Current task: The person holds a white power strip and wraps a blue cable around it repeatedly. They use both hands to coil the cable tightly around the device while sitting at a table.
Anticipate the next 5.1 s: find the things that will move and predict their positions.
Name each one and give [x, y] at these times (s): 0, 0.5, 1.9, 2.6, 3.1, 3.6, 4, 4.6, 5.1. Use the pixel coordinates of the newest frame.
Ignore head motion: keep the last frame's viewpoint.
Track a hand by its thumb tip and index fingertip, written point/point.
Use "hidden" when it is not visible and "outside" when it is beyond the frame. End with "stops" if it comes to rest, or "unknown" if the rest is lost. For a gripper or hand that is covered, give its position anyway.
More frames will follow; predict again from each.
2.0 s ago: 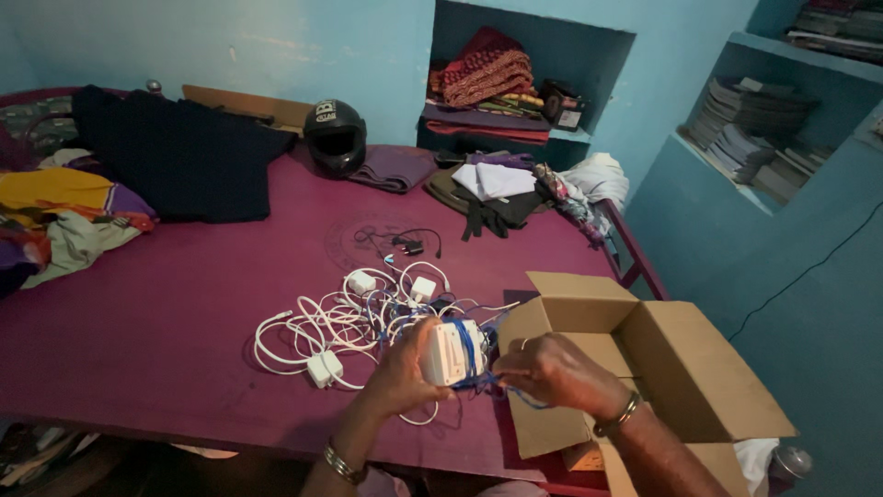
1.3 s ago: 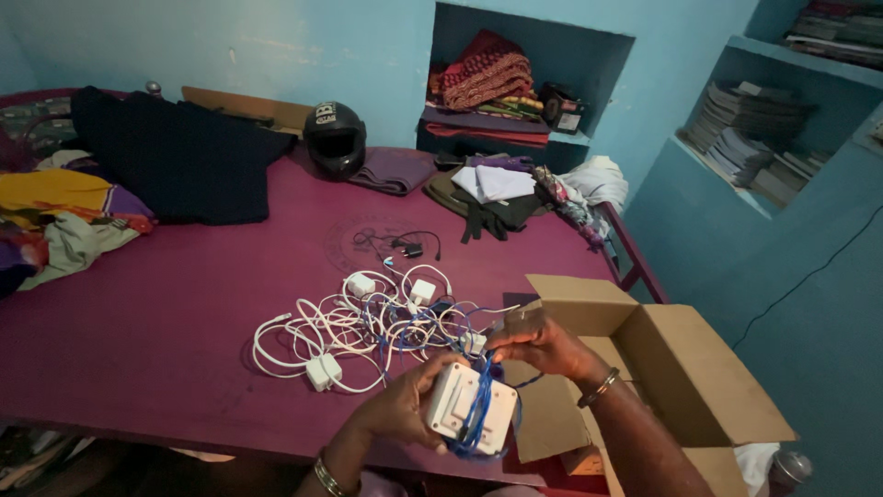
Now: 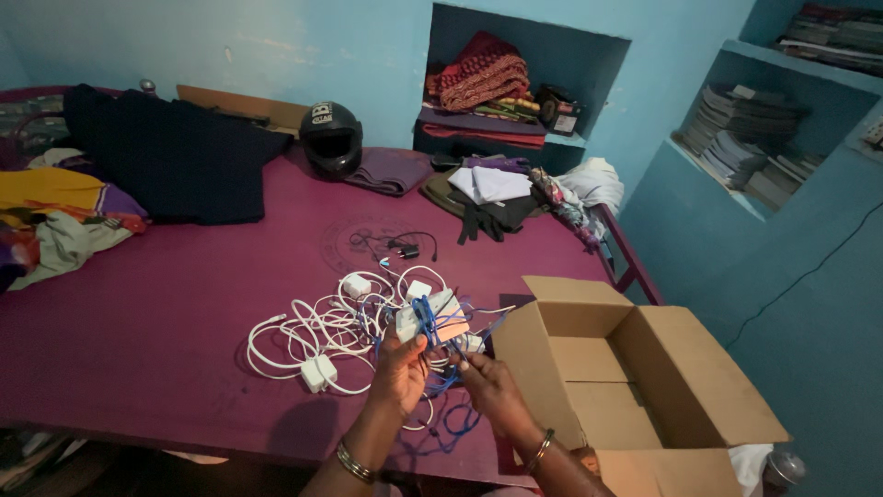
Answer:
white power strip: [432, 320] [427, 321] [428, 314] [453, 298] [470, 346] [465, 364] [458, 335] [445, 337] [443, 338]
blue cable: [429, 327] [427, 326] [440, 321] [465, 302] [485, 351] [469, 378] [457, 335] [441, 337] [441, 334]
left hand: [424, 339]/[417, 311] [423, 343]/[408, 313] [443, 353]/[402, 297] [445, 342]/[438, 266] [453, 396]/[467, 310] [439, 385]/[450, 312] [458, 377]/[425, 331] [452, 345]/[431, 317] [444, 343]/[432, 315]
right hand: [461, 364]/[448, 364] [466, 373]/[454, 375] [482, 381]/[475, 374] [511, 362]/[502, 355] [513, 368]/[495, 320] [489, 394]/[467, 340] [469, 347]/[471, 338] [447, 385]/[452, 366] [460, 376]/[464, 376]

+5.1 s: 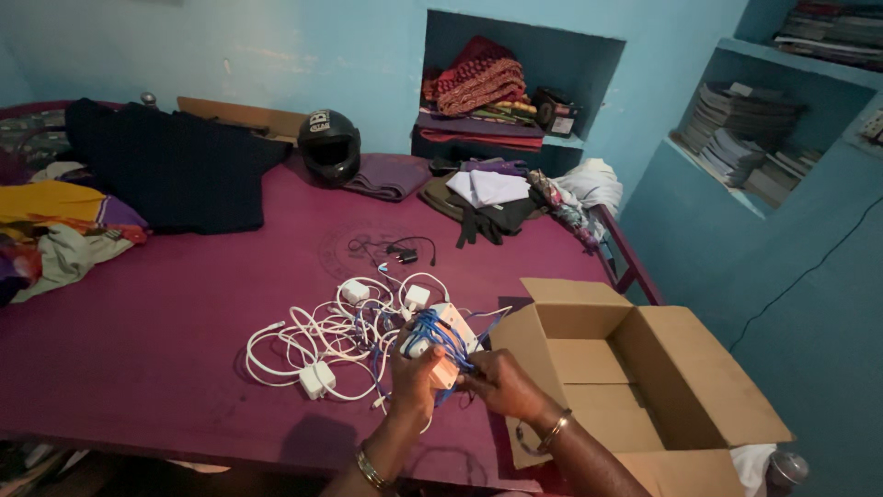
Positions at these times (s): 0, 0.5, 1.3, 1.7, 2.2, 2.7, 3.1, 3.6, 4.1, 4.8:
white power strip: [440, 344] [434, 341] [385, 292] [254, 184] [397, 247] [361, 307] [388, 320] [415, 312] [385, 296] [389, 342]
blue cable: [439, 340] [434, 343] [382, 298] [263, 195] [385, 249] [350, 313] [371, 323] [400, 319] [376, 309] [373, 352]
left hand: [441, 348]/[429, 321] [447, 357]/[407, 333] [381, 304]/[356, 286] [269, 201]/[216, 187] [395, 258]/[390, 244] [342, 325]/[353, 292] [371, 336]/[385, 306] [400, 328]/[412, 305] [375, 313]/[378, 299] [373, 363]/[372, 329]
right hand: [458, 381]/[463, 381] [457, 376]/[462, 375] [469, 377]/[472, 386] [501, 367]/[498, 384] [462, 333]/[465, 339] [555, 300]/[553, 308] [496, 330]/[494, 328] [476, 335]/[473, 329] [463, 407]/[457, 388] [489, 385]/[491, 387]

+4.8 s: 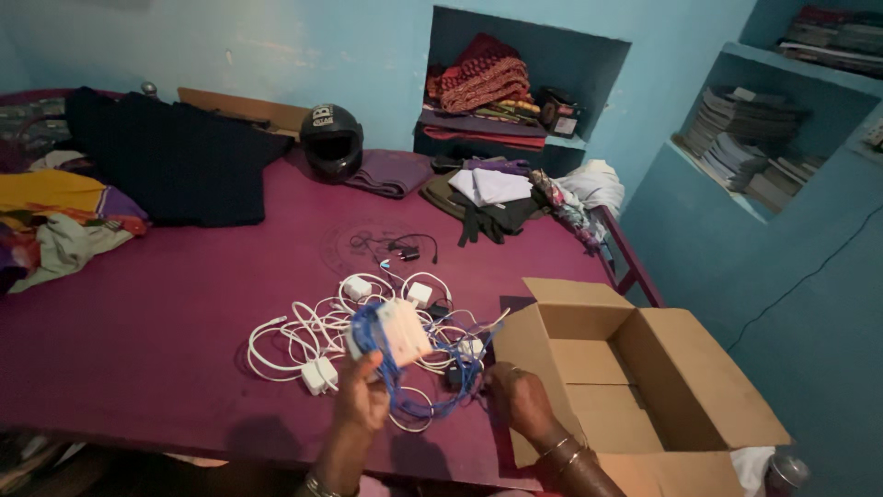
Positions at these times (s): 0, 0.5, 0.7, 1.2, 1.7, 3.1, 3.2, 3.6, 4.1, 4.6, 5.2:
white power strip: [392, 335] [358, 346] [341, 333] [369, 387] [306, 344] [431, 343] [432, 345] [411, 335] [439, 354] [460, 390] [446, 372]
blue cable: [375, 345] [334, 352] [317, 345] [337, 373] [279, 346] [423, 343] [423, 345] [404, 338] [430, 355] [456, 385] [454, 368]
left hand: [376, 356]/[374, 322] [332, 372]/[364, 339] [311, 360]/[353, 334] [327, 396]/[337, 357] [281, 372]/[305, 336] [423, 358]/[414, 326] [424, 359]/[417, 329] [405, 346]/[389, 321] [427, 363]/[422, 339] [456, 404]/[447, 358] [448, 401]/[437, 341]
right hand: [490, 380]/[492, 381] [499, 395]/[496, 396] [484, 405]/[478, 407] [496, 344]/[500, 339] [527, 374]/[523, 367] [442, 392]/[435, 375] [456, 386]/[446, 381] [478, 394]/[471, 399] [459, 391]/[463, 406] [489, 357]/[495, 365] [488, 320]/[505, 340]

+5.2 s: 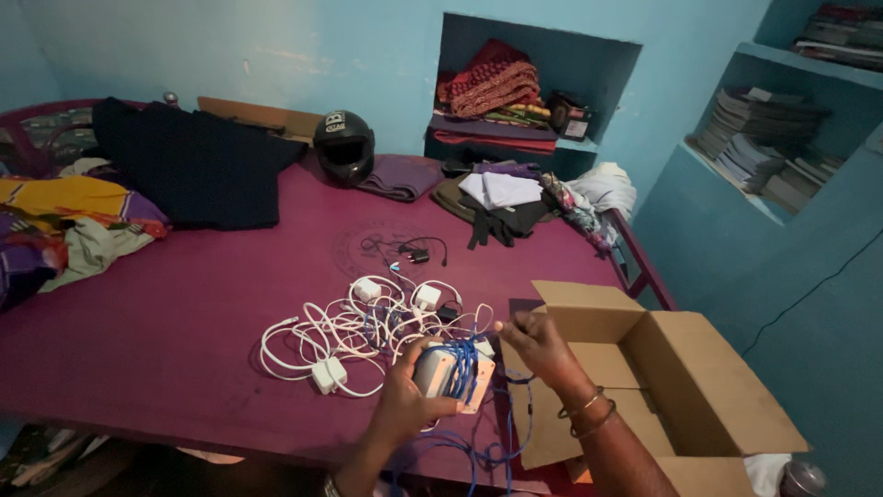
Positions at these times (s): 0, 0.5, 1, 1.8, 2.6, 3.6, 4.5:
white power strip: [455, 377] [448, 393] [447, 393] [434, 351] [439, 344] [441, 349] [467, 397]
blue cable: [464, 373] [461, 391] [460, 393] [434, 351] [434, 347] [425, 353] [470, 391]
left hand: [457, 406]/[446, 346] [448, 433]/[449, 361] [444, 435]/[445, 362] [436, 363]/[419, 337] [427, 343]/[429, 336] [415, 350]/[436, 344] [457, 413]/[453, 360]
right hand: [497, 325]/[514, 346] [491, 333]/[495, 355] [481, 357]/[483, 375] [461, 381]/[454, 376] [459, 394]/[467, 408] [489, 381]/[496, 393] [491, 352]/[500, 362]

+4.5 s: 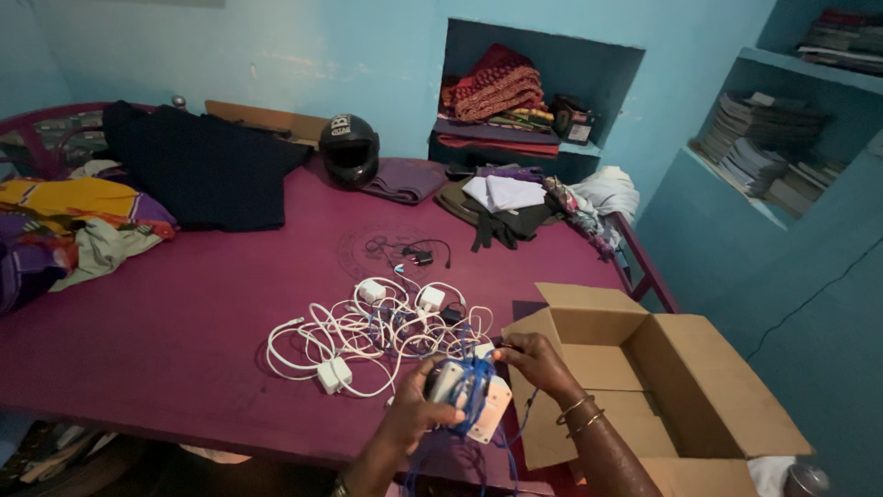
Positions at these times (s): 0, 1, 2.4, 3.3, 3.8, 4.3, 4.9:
white power strip: [469, 399] [451, 379] [438, 341] [467, 367] [473, 356] [459, 360] [431, 353]
blue cable: [472, 393] [465, 376] [436, 341] [451, 372] [458, 359] [457, 360] [435, 356]
left hand: [459, 415]/[455, 363] [454, 409]/[440, 358] [433, 346]/[419, 334] [436, 352]/[466, 362] [421, 359]/[425, 334] [481, 401]/[437, 325] [443, 358]/[418, 331]
right hand: [493, 354]/[502, 365] [494, 361]/[486, 358] [458, 396]/[447, 385] [478, 412]/[494, 330] [477, 387]/[495, 332] [476, 376]/[475, 370] [465, 379]/[462, 379]

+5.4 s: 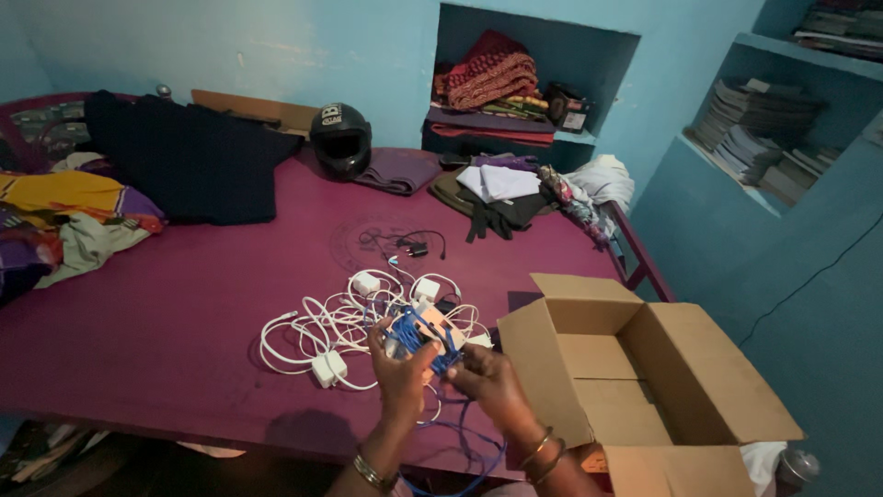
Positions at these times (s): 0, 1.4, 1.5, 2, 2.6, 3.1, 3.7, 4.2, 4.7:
white power strip: [422, 338] [434, 292] [436, 290] [336, 261] [18, 352] [200, 339] [379, 305] [352, 291] [371, 285]
blue cable: [421, 341] [442, 314] [442, 312] [348, 284] [65, 350] [220, 346] [385, 318] [378, 352] [376, 306]
left hand: [433, 344]/[393, 320] [433, 302]/[415, 287] [435, 301]/[417, 284] [330, 280]/[318, 262] [49, 362]/[13, 354] [203, 345]/[170, 344] [374, 310]/[362, 294] [310, 330]/[364, 263] [372, 302]/[341, 284]
right hand: [452, 368]/[446, 357] [468, 405]/[465, 399] [469, 399]/[475, 386] [532, 340]/[532, 337] [666, 249]/[656, 251] [566, 235]/[563, 237] [455, 342]/[451, 343] [544, 230]/[539, 224] [467, 410]/[449, 394]

